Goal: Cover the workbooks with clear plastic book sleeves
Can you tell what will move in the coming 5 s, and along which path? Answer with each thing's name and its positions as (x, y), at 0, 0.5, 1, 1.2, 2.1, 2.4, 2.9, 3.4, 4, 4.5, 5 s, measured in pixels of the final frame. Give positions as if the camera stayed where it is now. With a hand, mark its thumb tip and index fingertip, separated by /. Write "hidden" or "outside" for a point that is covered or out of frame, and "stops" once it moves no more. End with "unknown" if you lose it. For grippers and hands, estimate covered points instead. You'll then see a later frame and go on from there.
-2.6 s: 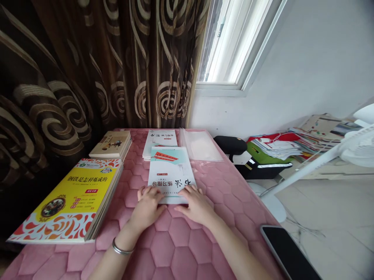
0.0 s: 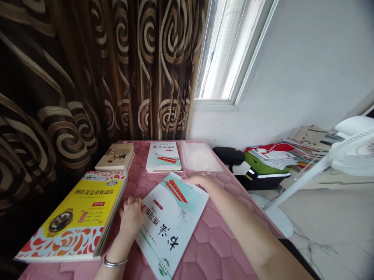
white and teal calligraphy workbook in clear sleeve: (171, 218) (173, 196) (175, 179) (175, 178) (175, 179) (175, 179) (176, 179) (175, 178) (175, 179) (174, 178) (172, 181)
left hand: (143, 207)/(140, 208) (139, 194)/(131, 190) (147, 203)/(149, 196) (148, 204)/(150, 199) (171, 200)/(173, 203) (160, 199)/(161, 202) (144, 199)/(148, 202) (174, 198)/(177, 201) (145, 199)/(151, 200) (141, 200)/(151, 200) (140, 202)/(149, 202)

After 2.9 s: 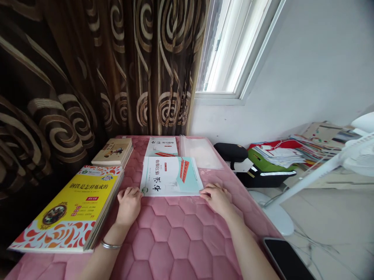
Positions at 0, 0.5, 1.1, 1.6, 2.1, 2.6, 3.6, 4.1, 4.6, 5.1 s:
white and teal calligraphy workbook in clear sleeve: (172, 175) (171, 175) (171, 175) (171, 175) (169, 177) (174, 210) (169, 205) (169, 206) (172, 181) (172, 178)
left hand: (138, 195)/(143, 197) (169, 195)/(172, 197) (139, 195)/(146, 196) (136, 196)/(146, 196) (135, 198)/(144, 197) (132, 194)/(138, 188) (149, 194)/(147, 198) (152, 196)/(152, 197) (145, 190)/(146, 186) (149, 195)/(150, 190)
right hand: (202, 194)/(199, 196) (175, 195)/(175, 197) (200, 193)/(194, 193) (189, 175)/(181, 172) (172, 160)/(172, 160) unknown

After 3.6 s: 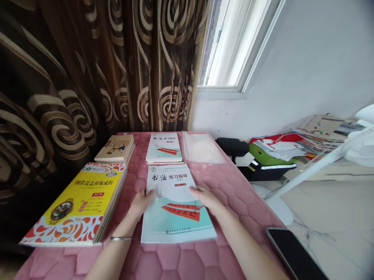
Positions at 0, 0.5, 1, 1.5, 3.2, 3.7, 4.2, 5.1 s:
white and teal calligraphy workbook in clear sleeve: (174, 199) (174, 200) (177, 176) (176, 173) (99, 199) (87, 207) (84, 207) (82, 199)
left hand: (154, 189)/(152, 193) (157, 191)/(157, 191) (150, 184)/(151, 181) (155, 190)/(155, 185) (63, 203)/(61, 212) (33, 217)/(42, 217) unknown
right hand: (187, 187)/(186, 190) (190, 186)/(187, 188) (206, 179)/(201, 177) (204, 181)/(196, 174) (124, 192)/(124, 199) (106, 203)/(112, 191) (106, 204)/(110, 192) (181, 195)/(174, 191)

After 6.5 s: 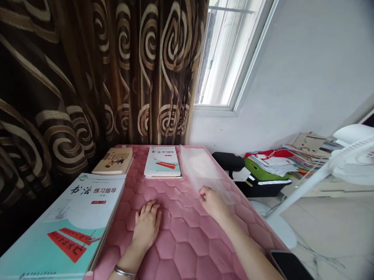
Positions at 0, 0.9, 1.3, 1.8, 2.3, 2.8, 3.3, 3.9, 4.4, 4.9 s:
white and teal calligraphy workbook: (162, 160) (162, 160) (162, 160) (162, 160) (162, 160) (162, 160) (162, 160) (162, 160) (164, 162) (153, 177)
clear plastic book sleeve: (206, 177) (194, 231) (191, 228) (180, 226) (177, 228) (180, 230) (177, 224) (172, 218) (164, 216) (167, 224)
left hand: (157, 212)/(160, 206) (167, 222)/(165, 209) (166, 221)/(165, 209) (156, 210)/(153, 207) (139, 209)/(140, 206) (127, 212)/(126, 205) (170, 230)/(173, 212) (176, 236)/(176, 215) (176, 238)/(175, 217) (179, 236)/(174, 218)
right hand: (203, 196)/(200, 196) (213, 207)/(218, 210) (208, 202)/(210, 208) (171, 237)/(165, 229) (205, 211)/(207, 195) (223, 207)/(220, 197) (201, 205)/(200, 192) (165, 181)/(165, 182) (142, 173)/(148, 171) (140, 193)/(144, 196)

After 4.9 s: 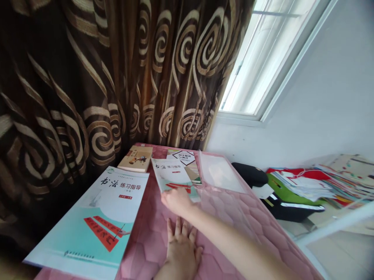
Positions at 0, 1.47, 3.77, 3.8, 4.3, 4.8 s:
white and teal calligraphy workbook: (174, 179) (216, 238) (229, 240) (229, 240) (233, 243) hidden
clear plastic book sleeve: (190, 229) (186, 237) (196, 234) stops
left hand: (204, 245)/(196, 225) (192, 247)/(196, 224) (206, 242)/(203, 222) stops
right hand: (164, 193)/(166, 197) (236, 224)/(236, 233) (256, 230)/(254, 236) (255, 230)/(254, 236) (255, 231)/(258, 240) unknown

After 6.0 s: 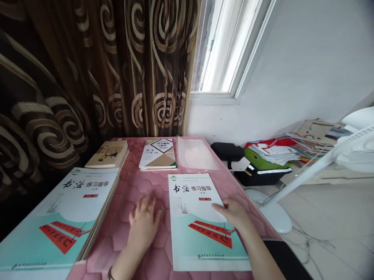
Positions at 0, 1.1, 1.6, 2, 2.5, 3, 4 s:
white and teal calligraphy workbook: (202, 218) hidden hidden hidden (176, 236) stops
clear plastic book sleeve: (164, 218) (153, 193) (168, 181) (171, 181) (173, 225) (171, 233) (175, 232)
left hand: (154, 211)/(154, 200) (132, 168)/(135, 166) (166, 151)/(168, 152) (165, 152)/(168, 151) (176, 213)/(175, 199) (165, 222)/(161, 201) (154, 219)/(152, 201)

